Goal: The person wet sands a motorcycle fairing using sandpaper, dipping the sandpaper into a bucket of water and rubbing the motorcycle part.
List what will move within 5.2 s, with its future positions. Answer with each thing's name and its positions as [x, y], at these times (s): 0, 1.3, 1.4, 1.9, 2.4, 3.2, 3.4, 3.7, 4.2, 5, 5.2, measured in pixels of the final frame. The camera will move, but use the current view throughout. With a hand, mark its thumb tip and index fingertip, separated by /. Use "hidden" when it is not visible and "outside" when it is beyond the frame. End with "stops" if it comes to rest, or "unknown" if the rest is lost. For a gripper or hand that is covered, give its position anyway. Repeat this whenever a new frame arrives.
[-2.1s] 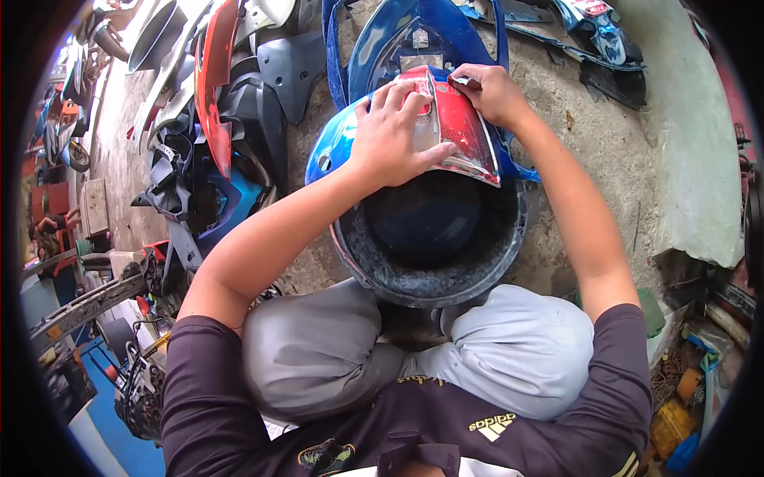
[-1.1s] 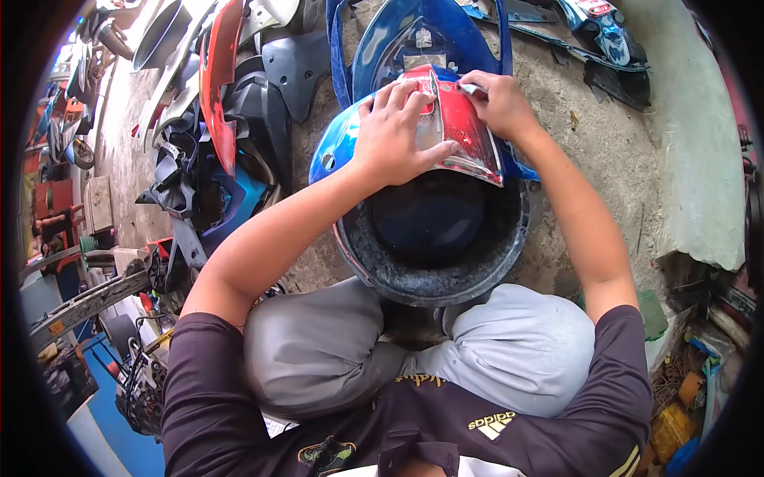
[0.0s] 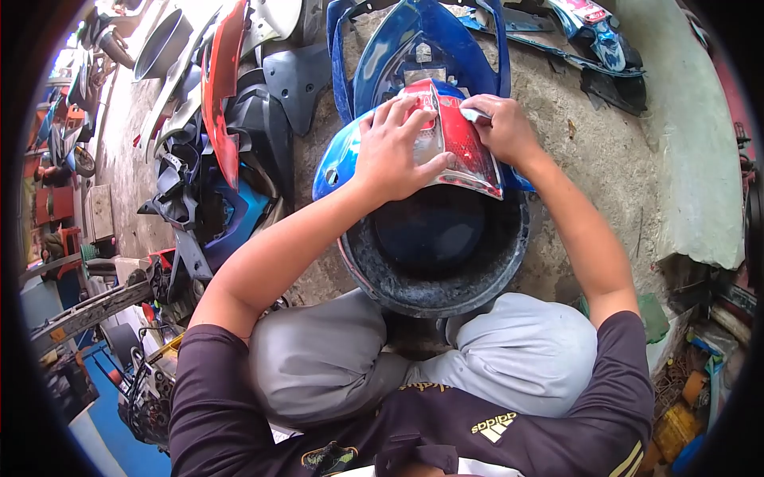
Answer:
folded sandpaper: [475, 116] [483, 109] [476, 116] [478, 114] [472, 113] [464, 105] [454, 114] [460, 107] [456, 115] [458, 117] [461, 110]
left hand: [446, 157]/[430, 113] [445, 157]/[429, 113] [445, 157]/[429, 113] [444, 158]/[430, 113] [445, 157]/[430, 113] [436, 165]/[409, 115] stops
right hand: [473, 115]/[463, 104] [476, 111]/[469, 101] [472, 114]/[465, 103] [472, 112]/[464, 99] [468, 112]/[459, 101] [458, 109]/[447, 98] [451, 110]/[440, 101] [457, 109]/[447, 99] [456, 109]/[446, 99] [460, 111]/[446, 100] [465, 109]/[449, 97]

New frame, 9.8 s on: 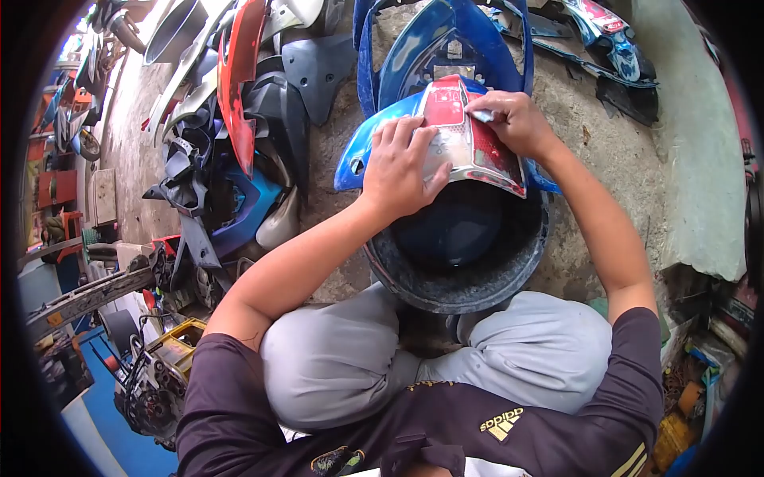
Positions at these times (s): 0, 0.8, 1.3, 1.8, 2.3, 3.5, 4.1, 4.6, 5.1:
folded sandpaper: [485, 116] [485, 108] [485, 106] [479, 109] [484, 102] [486, 98] [480, 106] stops

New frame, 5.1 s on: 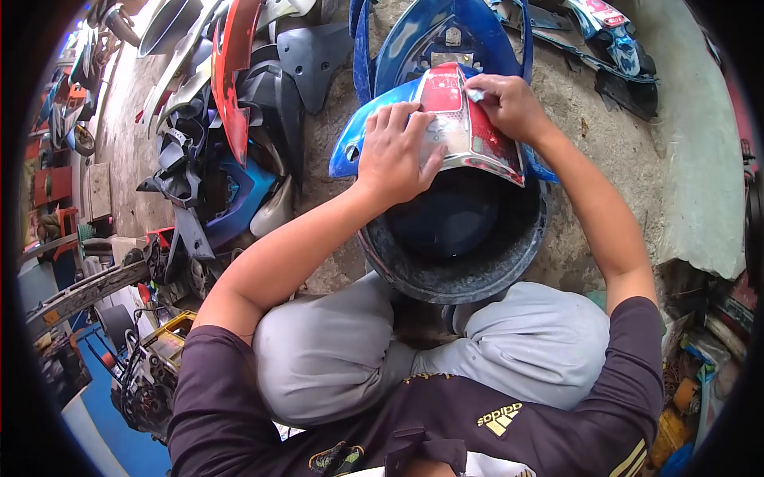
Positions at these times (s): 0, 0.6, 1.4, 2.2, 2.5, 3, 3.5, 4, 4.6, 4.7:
folded sandpaper: [479, 95] [518, 84] [504, 250] [451, 218] [433, 223] [541, 141] [525, 148] [525, 158] [532, 170] [533, 166]
blue motorcycle fairing with red tail light: [460, 105] [464, 110] [465, 122] [457, 118] [463, 119] [465, 117] [465, 105] stops
left hand: [438, 149]/[428, 114] [442, 149]/[429, 117] [421, 161]/[416, 120] [370, 133]/[371, 91] [385, 139]/[386, 95] [418, 136]/[411, 97] [482, 127]/[459, 73] [479, 152]/[457, 85] stops
right hand: [481, 91]/[470, 80] [516, 91]/[512, 81] [506, 257]/[495, 247] [446, 219]/[440, 208] [419, 224]/[422, 218] [537, 136]/[521, 134] [518, 153]/[512, 137] [523, 158]/[511, 138] [529, 165]/[516, 145] [528, 162]/[516, 142]

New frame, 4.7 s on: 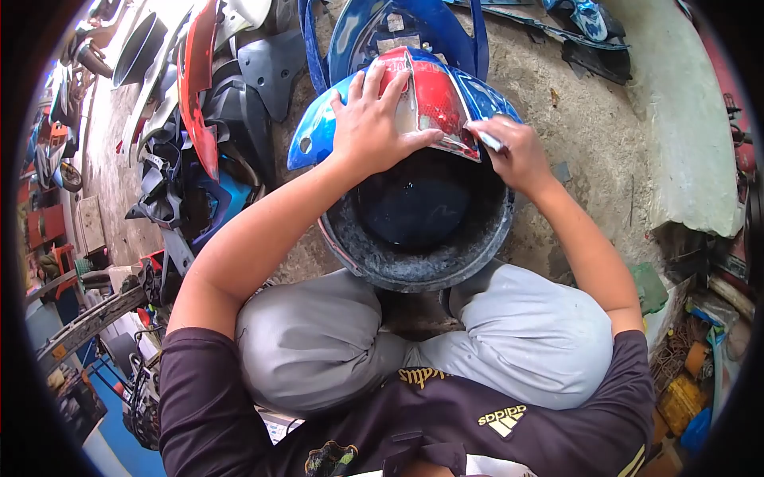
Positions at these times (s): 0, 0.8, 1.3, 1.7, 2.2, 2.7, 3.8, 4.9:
folded sandpaper: [491, 141] [485, 118] [494, 172] [495, 173] [490, 168] stops
left hand: [435, 137]/[403, 73] [436, 137]/[405, 73] [434, 135]/[404, 73] [434, 136]/[404, 71] [433, 135]/[405, 71] [433, 133]/[405, 71] [432, 133]/[403, 71] [433, 148]/[447, 117]
right hand: [486, 137]/[469, 119] [488, 129]/[468, 108] [499, 166]/[480, 144] [498, 171]/[482, 152] [498, 167]/[479, 145] [487, 171]/[475, 147] stops

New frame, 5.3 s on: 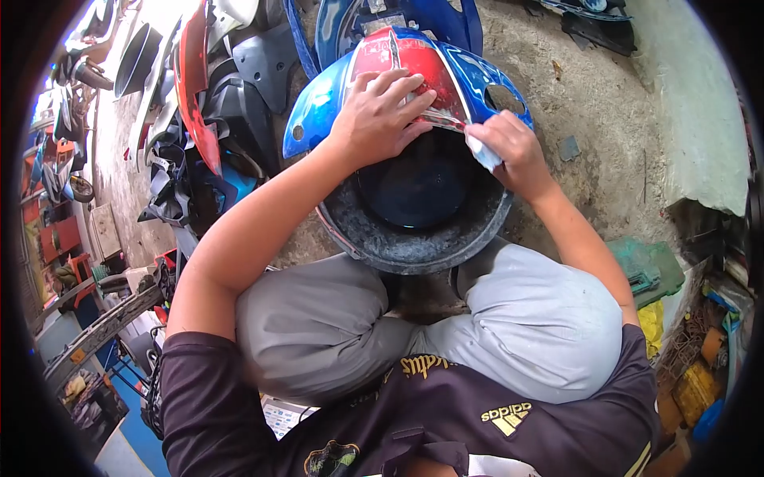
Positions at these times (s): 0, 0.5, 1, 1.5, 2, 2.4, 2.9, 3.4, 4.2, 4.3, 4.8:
folded sandpaper: [482, 153] [480, 131] [480, 141] [484, 149] [477, 141] [488, 150] [473, 130] [487, 132] [465, 88] [474, 111] [512, 105]
left hand: [424, 126]/[434, 93] [424, 126]/[434, 94] [423, 123]/[433, 92] [424, 125]/[434, 93] [425, 127]/[433, 95] [425, 127]/[433, 94] [425, 125]/[434, 93] [425, 125]/[433, 93] [424, 124]/[433, 92] [422, 124]/[429, 90] [389, 145]/[393, 106]
right hand: [486, 144]/[470, 126] [485, 138]/[468, 118] [485, 138]/[468, 119] [483, 140]/[468, 121] [482, 137]/[466, 120] [484, 148]/[470, 127] [479, 133]/[463, 113] [487, 134]/[475, 113] [473, 98]/[457, 79] [476, 112]/[461, 92] [499, 97]/[491, 88]

